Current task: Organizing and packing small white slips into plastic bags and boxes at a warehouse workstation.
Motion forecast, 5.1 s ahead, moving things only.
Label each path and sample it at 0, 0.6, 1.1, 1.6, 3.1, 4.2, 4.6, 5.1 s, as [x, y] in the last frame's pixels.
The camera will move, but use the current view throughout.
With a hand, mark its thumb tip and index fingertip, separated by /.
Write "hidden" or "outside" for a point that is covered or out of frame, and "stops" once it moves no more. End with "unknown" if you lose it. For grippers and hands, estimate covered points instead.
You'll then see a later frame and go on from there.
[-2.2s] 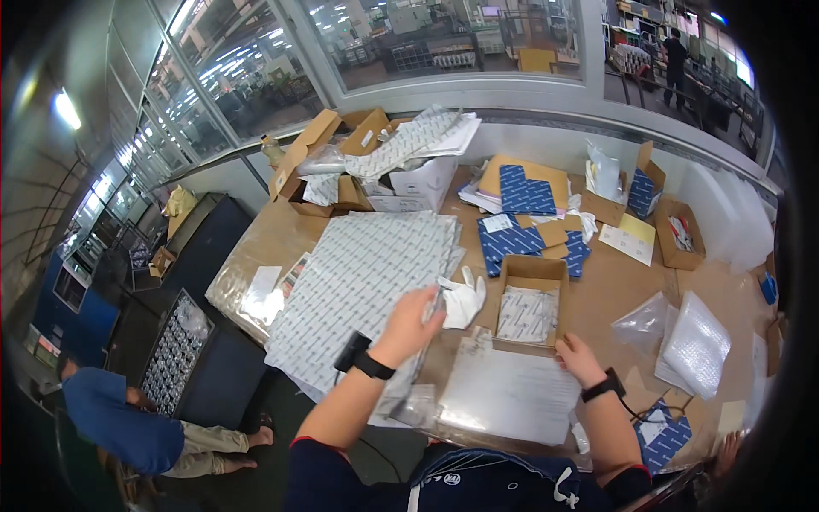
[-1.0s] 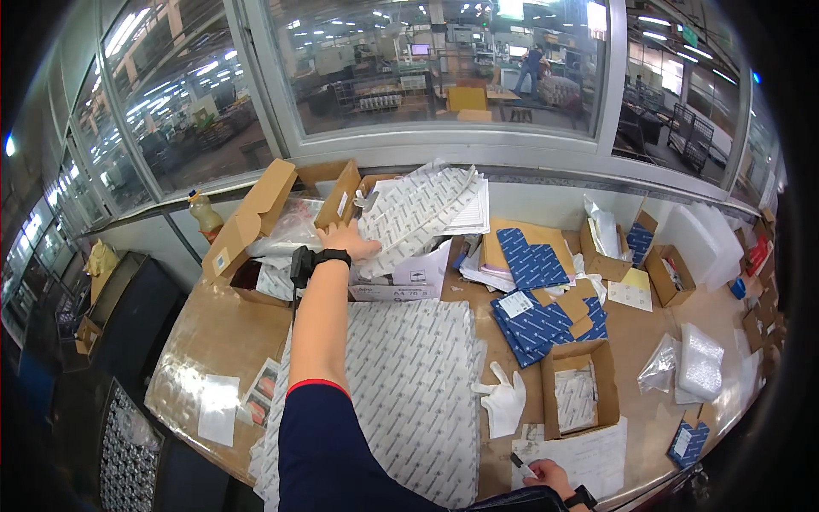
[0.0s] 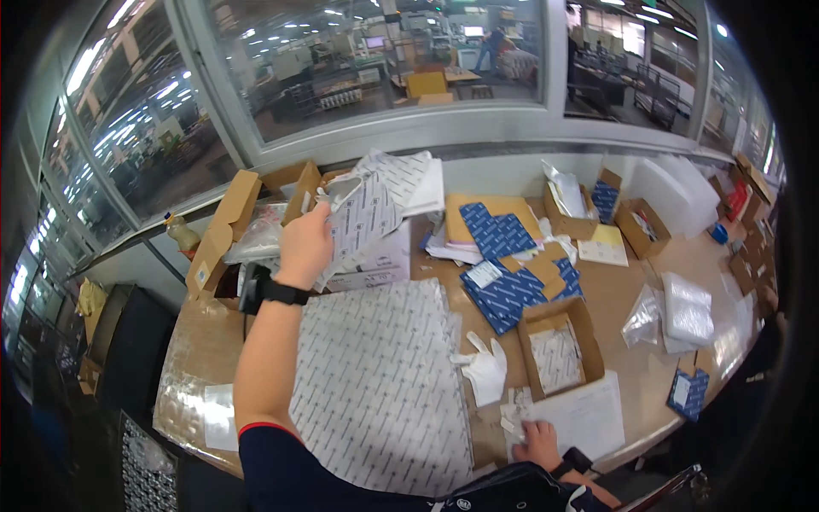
printed white wrapping paper strip: [358, 220] [542, 508] [555, 501] [658, 427] [648, 407] [606, 401] stops
left hand: [326, 224]/[326, 217] [487, 491]/[479, 492] [522, 481]/[531, 467] [637, 396]/[640, 393] [622, 346]/[628, 340] [598, 430]/[584, 420] [591, 436]/[580, 414] [598, 464]/[604, 435]
right hand: [516, 449]/[526, 427] [599, 411]/[584, 359] [560, 501]/[562, 451] [645, 467]/[673, 428] [665, 450]/[664, 441] [617, 423]/[619, 423] [623, 412]/[621, 416] [613, 418]/[620, 420]

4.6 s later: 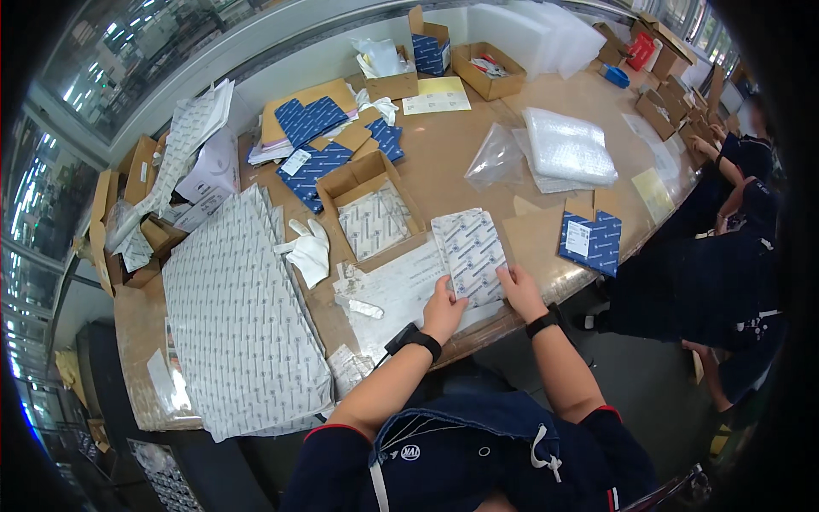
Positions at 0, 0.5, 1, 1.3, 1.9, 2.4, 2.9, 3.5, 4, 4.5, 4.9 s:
small blade with white wrapped handle: [365, 308] [365, 308] [365, 308] [365, 308] [365, 308] [354, 316] [547, 344] [530, 325] [527, 337] [527, 340] [504, 357]
printed white wrapping paper strip: [470, 256] [467, 254] [470, 255] [471, 258] [459, 255] [463, 262] [467, 275] [478, 285] [479, 293] stops
left hand: [466, 301]/[446, 277] [486, 334]/[480, 298] [484, 336]/[476, 300] [466, 333]/[465, 303] [498, 289]/[498, 288] [492, 292]/[494, 292] [491, 306]/[493, 300] [507, 322]/[504, 315] [513, 331]/[509, 320] stops
right hand: [500, 269]/[505, 274] [494, 277]/[506, 279] [490, 298]/[504, 279] [504, 298]/[511, 290] [514, 309]/[515, 303] [372, 340]/[369, 325] [566, 350]/[557, 345] [543, 319]/[535, 319] [533, 341]/[526, 343] [532, 346]/[523, 347] [510, 363]/[504, 364]

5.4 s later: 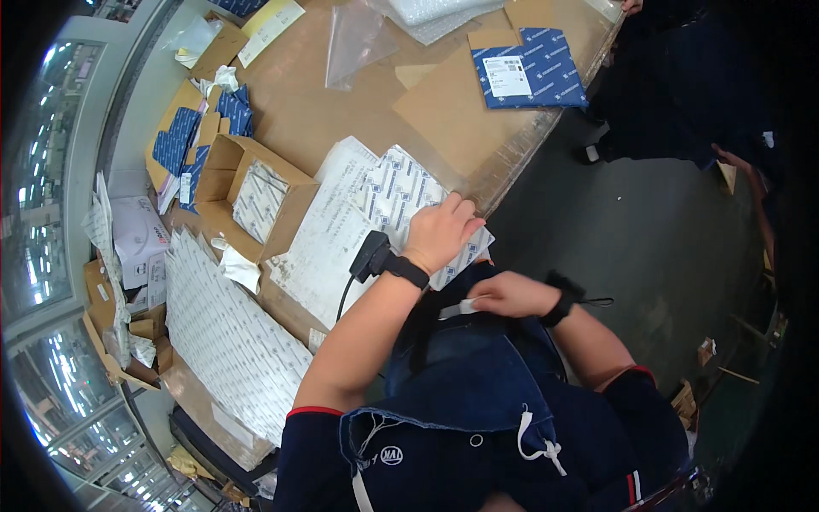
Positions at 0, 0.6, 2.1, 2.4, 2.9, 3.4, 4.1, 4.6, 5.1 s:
small blade with white wrapped handle: [459, 308] [493, 160] stops
printed white wrapping paper strip: [412, 205] [400, 209] [415, 221] [425, 222] [415, 218] [408, 209] [406, 206] [411, 205] [421, 219]
left hand: [480, 223]/[465, 217] [399, 255]/[394, 253] [362, 226]/[350, 213] [424, 280]/[423, 255] [422, 273]/[419, 259] [400, 223]/[379, 222] [455, 278]/[413, 235] [403, 227]/[379, 191] [405, 224]/[399, 204]
right hand: [476, 307]/[473, 304] [497, 186]/[503, 172] [465, 224]/[453, 215] [464, 245]/[453, 235] [475, 232]/[464, 212] [429, 190]/[445, 190] [438, 219]/[443, 191] [447, 213]/[448, 195] [499, 165]/[494, 143]

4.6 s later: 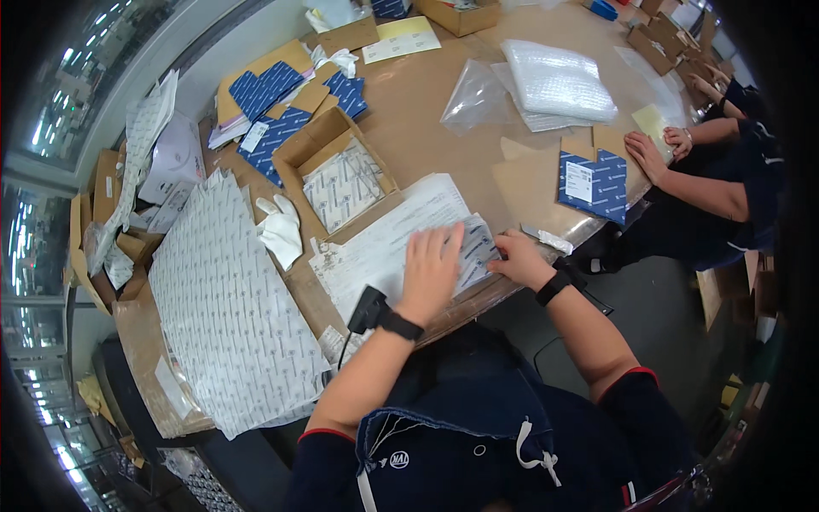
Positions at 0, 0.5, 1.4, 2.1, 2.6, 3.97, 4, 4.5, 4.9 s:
small blade with white wrapped handle: [549, 239] [541, 237] [518, 293] [520, 308] [516, 315] [479, 339] [478, 339] [468, 341] [466, 366]
printed white wrapping paper strip: [468, 251] [470, 266] [486, 290] [488, 299] stops
left hand: [459, 266]/[457, 228] [453, 265]/[455, 246] [472, 295]/[490, 274] [480, 304]/[491, 276] [478, 301]/[493, 275] [479, 301]/[493, 276] [478, 301]/[493, 275] [479, 300]/[495, 274] [484, 297]/[498, 267]
right hand: [490, 269]/[497, 254] [545, 245]/[548, 226] [525, 295]/[528, 296] [523, 315]/[524, 323] [516, 321]/[520, 329] [473, 347]/[475, 356] [473, 347]/[474, 357] [461, 346]/[460, 352] [470, 371]/[475, 375]

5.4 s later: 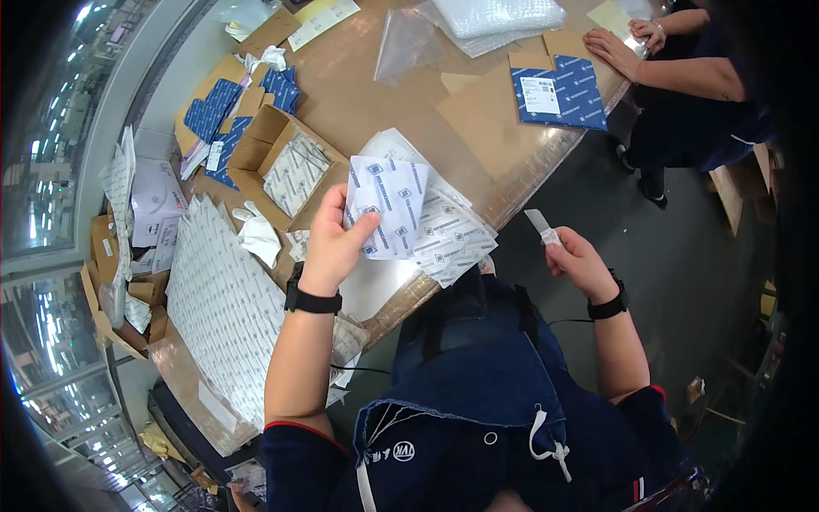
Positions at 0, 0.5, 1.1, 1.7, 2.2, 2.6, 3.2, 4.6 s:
small blade with white wrapped handle: [544, 229] [513, 223] [486, 219] [401, 156] [429, 155] [423, 179] [429, 185] [445, 153]
printed white wrapping paper strip: [390, 209] [452, 237] [452, 241] [290, 158] [294, 176] stops
long printed white wrapping paper strips: [120, 192] [120, 192] [120, 192] [120, 192] [120, 192] [123, 211] [128, 204] [298, 265]
left hand: [376, 216]/[369, 192] [452, 254]/[442, 225] [440, 245]/[423, 213] [294, 171]/[281, 169] [228, 189]/[206, 179] [148, 245]/[140, 238] [154, 251]/[136, 250] [404, 286]/[398, 285]
right hand: [547, 246]/[544, 248] [502, 235]/[515, 229] [478, 234]/[486, 214] [423, 172]/[426, 162] [444, 164]/[443, 153] [446, 194]/[449, 172] [456, 201]/[464, 188] [372, 270]/[365, 267]

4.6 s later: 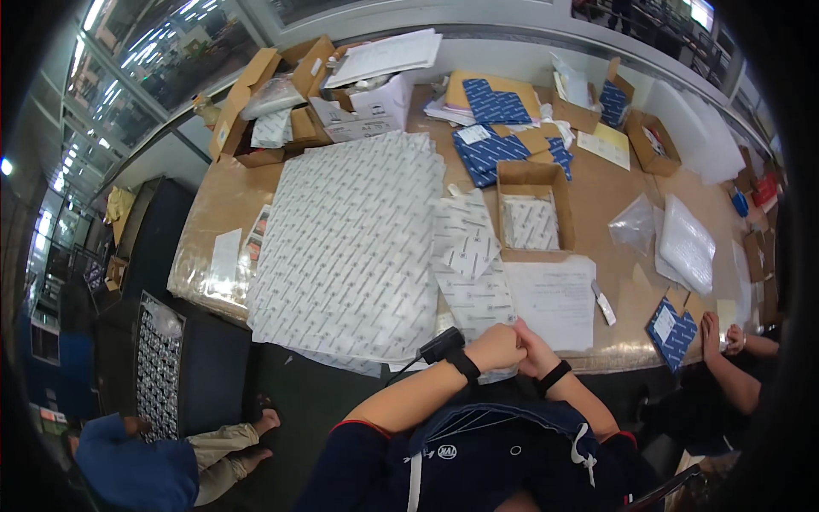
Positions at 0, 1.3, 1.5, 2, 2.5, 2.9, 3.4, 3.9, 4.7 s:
long printed white wrapping paper strips: [471, 269] [529, 316] [545, 300] [547, 305] [533, 326] [532, 330] [514, 334] [510, 337] [493, 299]
left hand: [517, 352]/[509, 348] [462, 282]/[461, 268] [450, 292]/[447, 271] [461, 303]/[459, 294] [459, 279]/[457, 269] [489, 306]/[493, 280] [500, 374]/[510, 361] [486, 379]/[496, 370] [494, 341]/[467, 314]
right hand: [513, 324]/[500, 316] [602, 352]/[609, 337] [616, 350]/[626, 336] [607, 350]/[618, 332] [604, 356]/[602, 350] [579, 374]/[576, 361] [554, 396]/[555, 381] [541, 363]/[534, 346] [519, 329]/[529, 332]

